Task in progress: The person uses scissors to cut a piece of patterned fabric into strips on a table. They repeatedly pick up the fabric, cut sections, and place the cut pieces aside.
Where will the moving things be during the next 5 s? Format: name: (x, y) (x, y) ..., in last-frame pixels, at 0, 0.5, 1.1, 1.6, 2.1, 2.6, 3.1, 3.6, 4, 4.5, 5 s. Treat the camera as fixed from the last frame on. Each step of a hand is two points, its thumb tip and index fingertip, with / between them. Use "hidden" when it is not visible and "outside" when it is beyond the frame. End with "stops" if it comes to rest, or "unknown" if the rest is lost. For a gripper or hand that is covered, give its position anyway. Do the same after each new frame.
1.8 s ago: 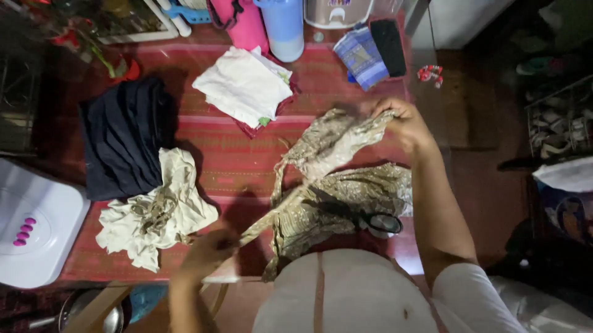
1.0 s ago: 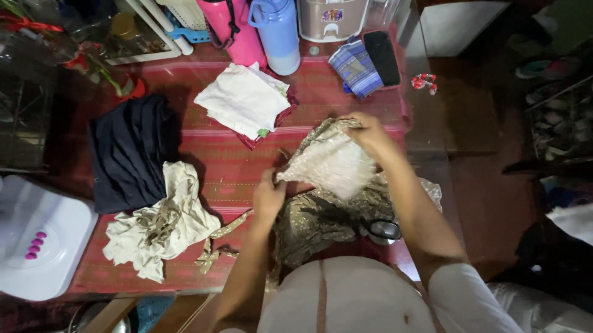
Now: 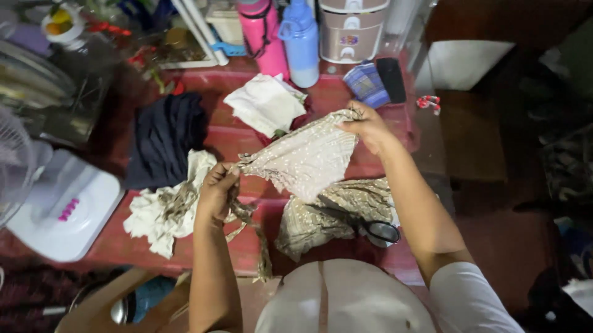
beige patterned fabric piece with straps: (306, 155) (260, 174) (258, 210) (249, 195) (264, 199) (265, 204) (255, 191) (257, 188) (254, 182) (249, 180) (264, 168)
left hand: (238, 170)/(238, 167) (196, 187)/(197, 186) (205, 221)/(210, 216) (232, 209)/(234, 202) (259, 201)/(255, 176) (265, 188)/(257, 165) (263, 184)/(257, 164) (252, 167)/(246, 152) (234, 165)/(237, 154) (228, 194)/(220, 188) (251, 201)/(248, 193)
right hand: (337, 126)/(344, 115) (312, 158)/(316, 147) (307, 249)/(297, 238) (258, 240)/(253, 225) (271, 256)/(259, 242) (272, 263)/(266, 260) (262, 217)/(256, 204) (261, 251)/(260, 222) (283, 224)/(277, 204) (270, 223)/(260, 213) (299, 182)/(298, 174)

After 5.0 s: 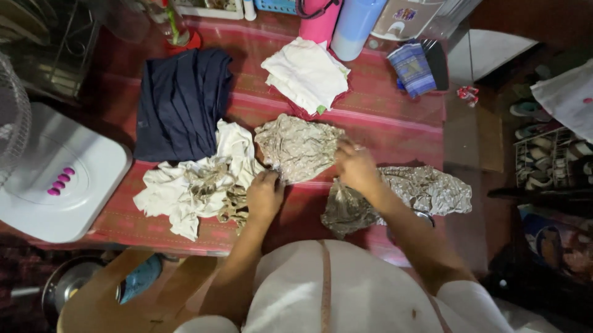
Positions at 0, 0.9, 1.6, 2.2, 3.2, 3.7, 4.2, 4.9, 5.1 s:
beige patterned fabric piece with straps: (296, 148) (304, 144) (313, 148) (306, 149) (298, 146) (303, 146) (303, 149) stops
left hand: (281, 183)/(278, 175) (264, 171)/(246, 150) (292, 159)/(288, 147) (287, 179)/(269, 147) (308, 191)/(279, 145) (281, 158)/(276, 158) (275, 162)/(266, 160) (265, 163)/(260, 159) (272, 160)/(270, 158)
right hand: (335, 164)/(334, 156) (313, 182)/(305, 166) (403, 227)/(407, 212) (410, 242)/(417, 223) (312, 163)/(313, 166) (321, 163)/(317, 168) (311, 171)/(311, 167) (316, 186)/(319, 174) (323, 177)/(325, 176)

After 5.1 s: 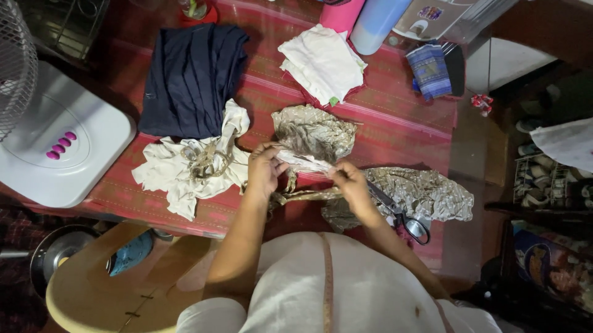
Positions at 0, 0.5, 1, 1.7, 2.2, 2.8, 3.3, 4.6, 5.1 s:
beige patterned fabric piece with straps: (311, 143) (315, 145) (315, 141) (325, 145) (329, 144) (319, 143) (324, 143) (303, 135) (310, 139)
left hand: (279, 147)/(276, 145) (274, 144)/(272, 147) (282, 130)/(281, 127) (312, 153)/(311, 145) (313, 144)/(309, 140) (336, 160)/(341, 151) (323, 157)/(312, 130) (269, 129)/(230, 97) (297, 145)/(263, 105)
right hand: (329, 170)/(330, 169) (357, 158)/(357, 167) (349, 159)/(346, 155) (308, 194)/(305, 183) (329, 196)/(332, 187) (340, 188)/(341, 171) (340, 190)/(342, 177) (458, 148)/(463, 141) (395, 138)/(398, 129)

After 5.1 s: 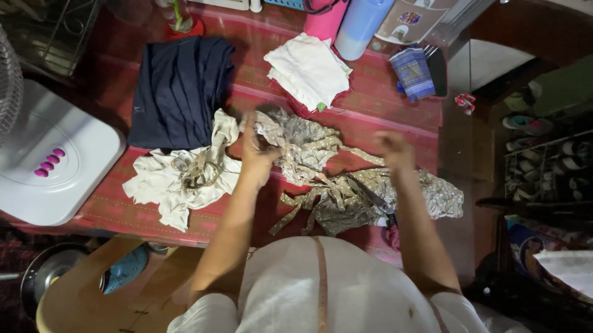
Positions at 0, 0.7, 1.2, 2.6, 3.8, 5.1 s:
beige patterned fabric piece with straps: (296, 145) (301, 143) (303, 147) (320, 153) (305, 144) (317, 139)
large scissors with dark red handle: (380, 203) (380, 203) (380, 203) (380, 203) (380, 203) (392, 201)
left hand: (284, 152)/(249, 115) (302, 164)/(278, 118) (290, 158)/(295, 151) (305, 152)/(314, 137) (290, 154)/(285, 152) (340, 166)/(337, 151)
right hand: (379, 140)/(382, 132) (309, 166)/(315, 155) (320, 172)/(322, 151) (345, 144)/(342, 134) (331, 177)/(326, 172) (393, 211)/(394, 203)

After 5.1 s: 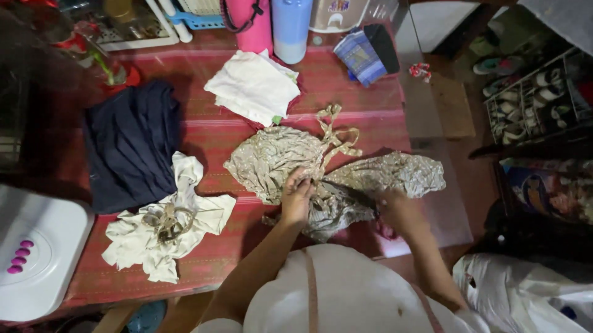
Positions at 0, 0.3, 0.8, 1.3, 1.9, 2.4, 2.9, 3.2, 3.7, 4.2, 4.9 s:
large scissors with dark red handle: (369, 201) (373, 203) (378, 208) (379, 206) (377, 215) (376, 216) (365, 231) (362, 233) (362, 233) (359, 226) (356, 228)
left hand: (309, 180)/(302, 165) (315, 172)/(305, 165) (310, 178)/(293, 184) (308, 177)/(302, 182) (302, 160)/(302, 172) (312, 169)/(312, 175) (313, 169)/(323, 172) (327, 175)/(326, 177) (326, 174)/(330, 181) (327, 181)/(332, 184) (329, 180)/(332, 182)
right hand: (376, 205)/(376, 197) (384, 230)/(384, 214) (388, 236)/(389, 217) (391, 234)/(391, 222) (392, 237)/(384, 225) (386, 241)/(377, 225) (366, 252)/(368, 253) (363, 259)/(374, 260) (362, 258)/(366, 258) (350, 247)/(355, 239) (352, 254)/(360, 255)

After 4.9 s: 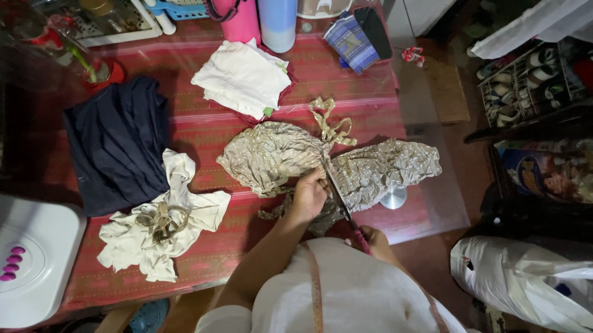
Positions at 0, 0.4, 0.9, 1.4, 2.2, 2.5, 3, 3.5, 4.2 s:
beige patterned fabric piece with straps: (274, 155) (275, 155) (276, 156) (277, 156) (278, 156) (304, 164) (288, 159) (274, 171) (268, 187)
left hand: (319, 168)/(323, 170) (329, 170)/(324, 175) (332, 172)/(329, 176) (321, 184)/(317, 172) (338, 154)/(332, 145) (332, 137)/(323, 142) (303, 160)/(299, 141) (268, 166)/(272, 139) (265, 189)/(265, 139)
right hand: (346, 240)/(354, 242) (347, 230)/(351, 235) (342, 236)/(349, 233) (344, 236)/(352, 237) (356, 245)/(359, 234) (355, 247)/(359, 234) (363, 246)/(363, 236) (351, 247)/(369, 235) (367, 252)/(380, 234)

